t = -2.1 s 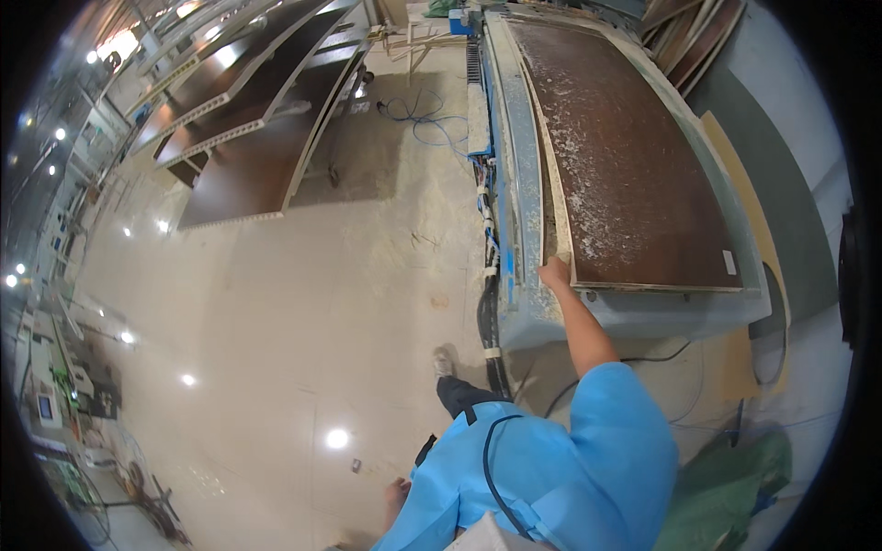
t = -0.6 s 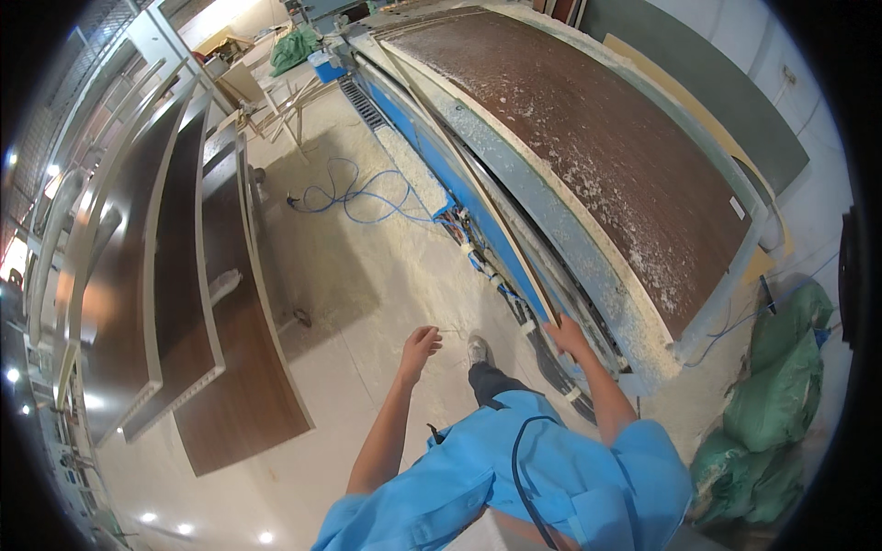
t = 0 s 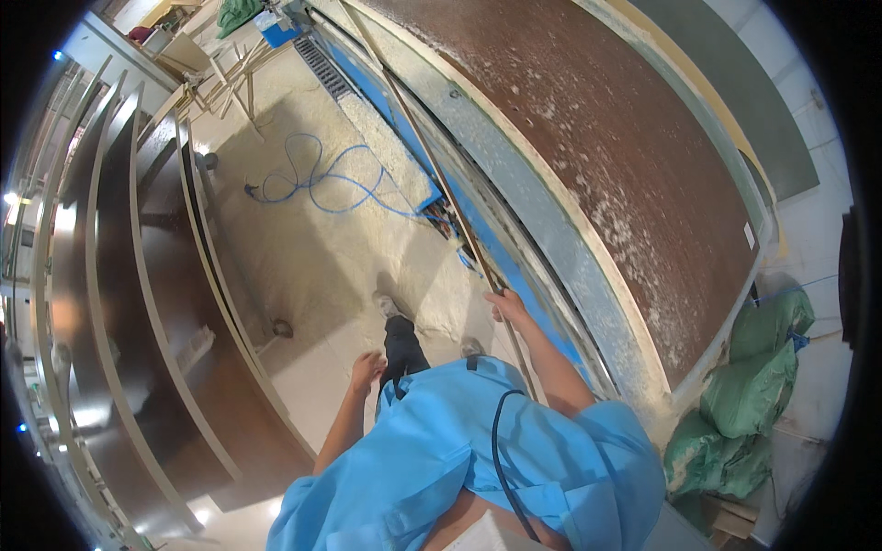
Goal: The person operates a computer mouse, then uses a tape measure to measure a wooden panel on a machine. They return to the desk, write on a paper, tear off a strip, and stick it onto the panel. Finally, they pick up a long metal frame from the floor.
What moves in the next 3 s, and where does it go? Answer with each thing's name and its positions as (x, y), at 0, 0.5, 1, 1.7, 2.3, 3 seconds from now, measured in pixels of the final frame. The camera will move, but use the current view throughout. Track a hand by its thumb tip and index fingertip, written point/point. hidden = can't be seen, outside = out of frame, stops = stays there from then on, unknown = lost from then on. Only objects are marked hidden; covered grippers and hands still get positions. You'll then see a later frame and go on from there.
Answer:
L-shaped wooden panel offcut: (438, 176) (387, 94) (384, 80) (377, 77) (351, 27) outside
left hand: (378, 350)/(382, 353) (290, 248)/(295, 253) (298, 106)/(302, 114) (342, 9)/(340, 17) outside (323, 1)/(319, 4)
right hand: (484, 294)/(491, 301) (420, 186)/(431, 199) (403, 157)/(416, 172) (376, 128)/(384, 143) (371, 98)/(373, 98) outside

